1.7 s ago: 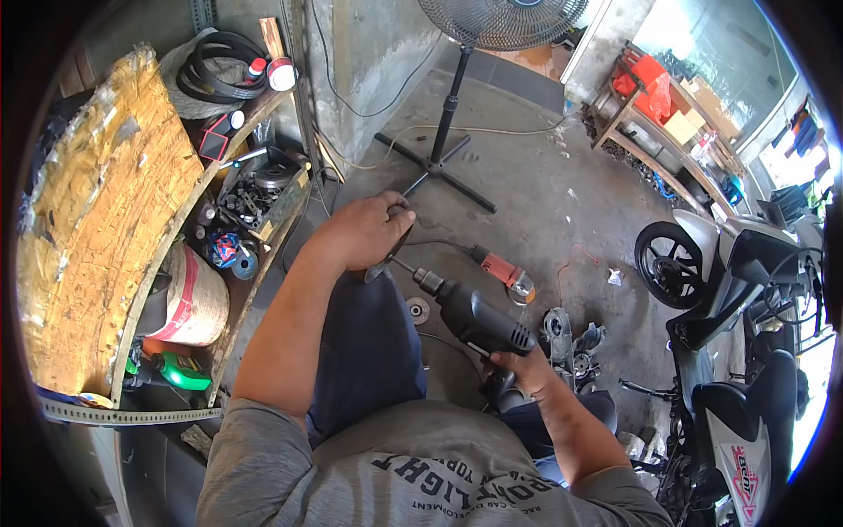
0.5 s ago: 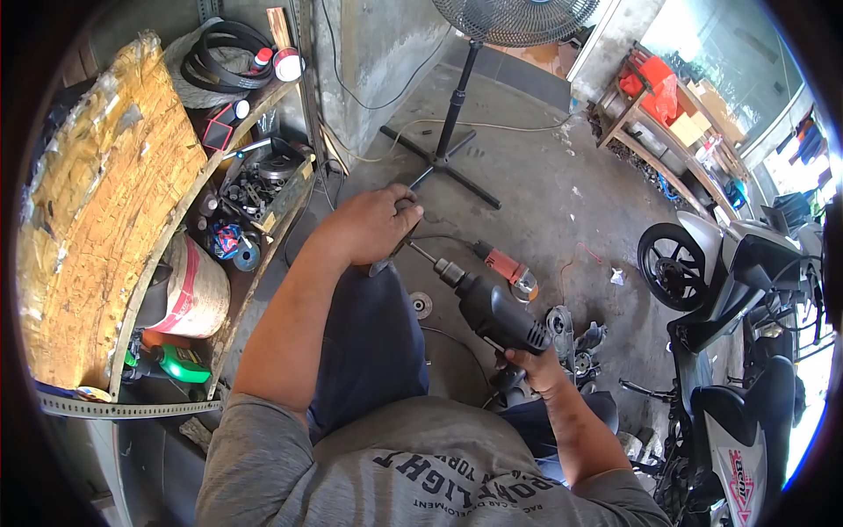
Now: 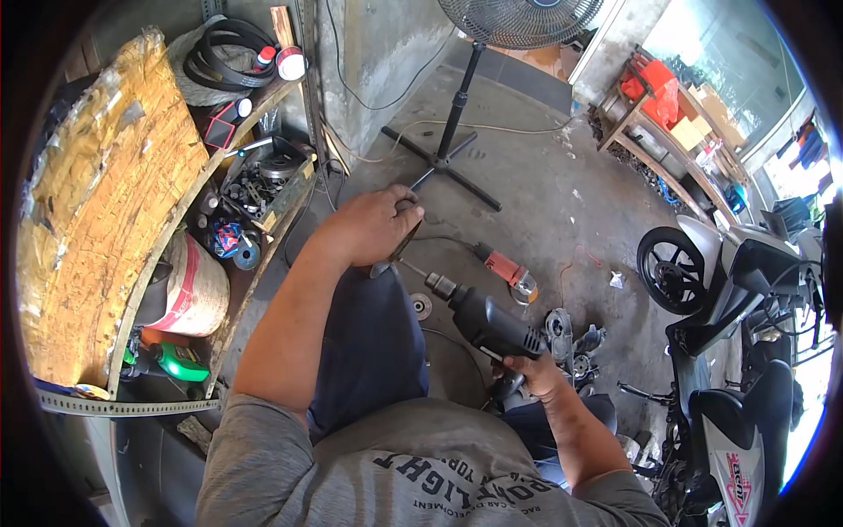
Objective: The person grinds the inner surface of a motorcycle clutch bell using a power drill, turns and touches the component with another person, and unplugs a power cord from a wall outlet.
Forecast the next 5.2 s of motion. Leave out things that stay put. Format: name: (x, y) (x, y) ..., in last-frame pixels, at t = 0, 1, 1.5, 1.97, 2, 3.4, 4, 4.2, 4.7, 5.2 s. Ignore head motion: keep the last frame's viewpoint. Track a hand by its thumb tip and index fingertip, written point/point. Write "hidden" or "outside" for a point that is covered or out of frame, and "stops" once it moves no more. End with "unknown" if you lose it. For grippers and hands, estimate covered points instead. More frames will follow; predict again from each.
black power drill: (487, 324) (493, 318) (491, 320) (494, 314) (497, 311) stops

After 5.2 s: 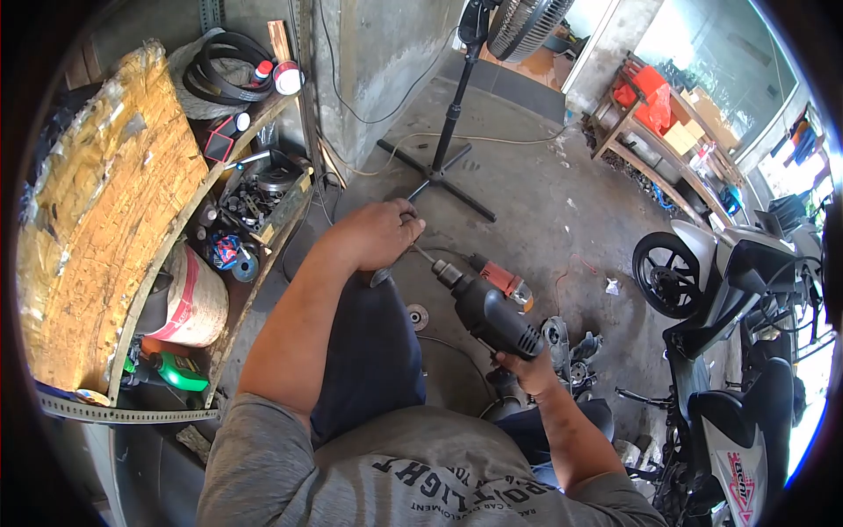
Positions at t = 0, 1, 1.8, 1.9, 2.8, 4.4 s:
black power drill: (489, 315) (479, 330) (488, 326) (483, 334) (482, 335) (494, 320)
right hand: (493, 361)/(495, 345) (493, 372)/(497, 350) (500, 370)/(496, 348) (503, 372)/(496, 348) (505, 376)/(493, 348) (507, 363)/(507, 339)

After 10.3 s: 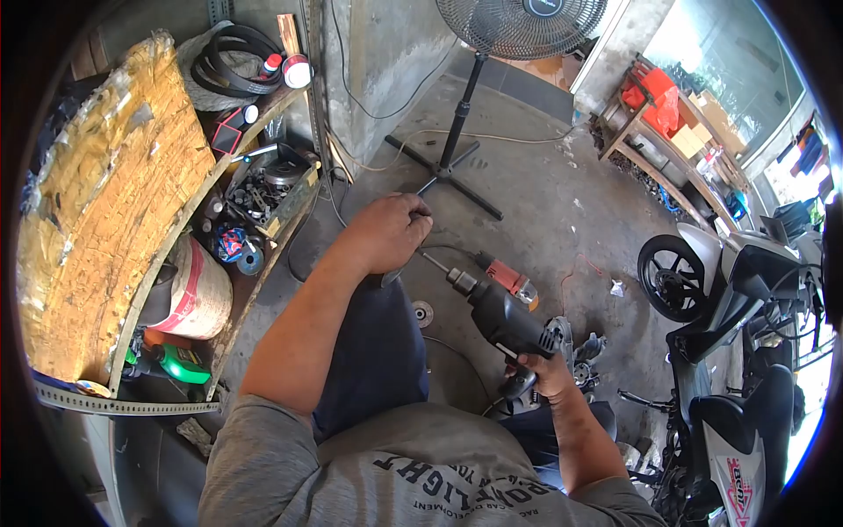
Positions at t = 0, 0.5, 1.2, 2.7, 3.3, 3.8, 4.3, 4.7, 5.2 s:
black power drill: (502, 318) (501, 315) (490, 324) (483, 326) (490, 320) stops
left hand: (417, 224)/(416, 221) (415, 220)/(415, 217) (408, 239)/(421, 212) (413, 238)/(423, 212) unknown

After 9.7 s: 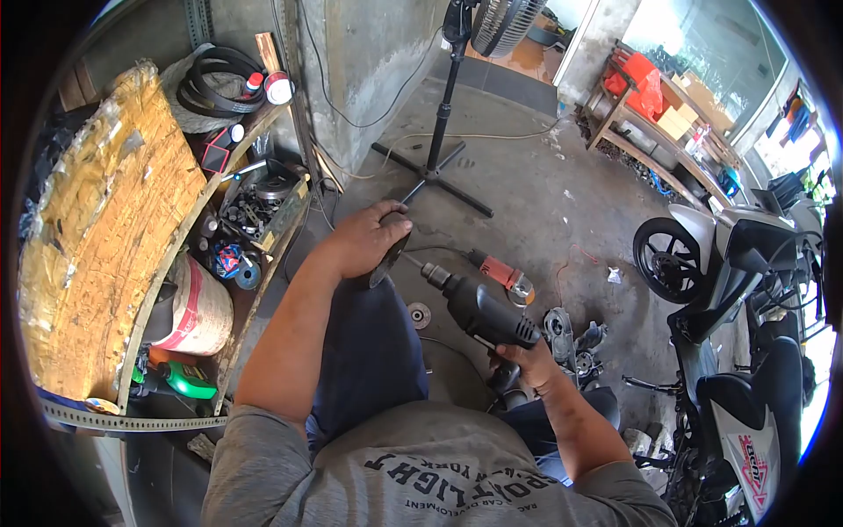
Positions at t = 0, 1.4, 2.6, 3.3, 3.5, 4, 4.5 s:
right hand: (496, 356)/(495, 335) (504, 349)/(500, 333) (505, 354)/(496, 334) (509, 352)/(498, 334) (510, 351)/(499, 333) (513, 345)/(507, 324) (508, 356)/(496, 337)

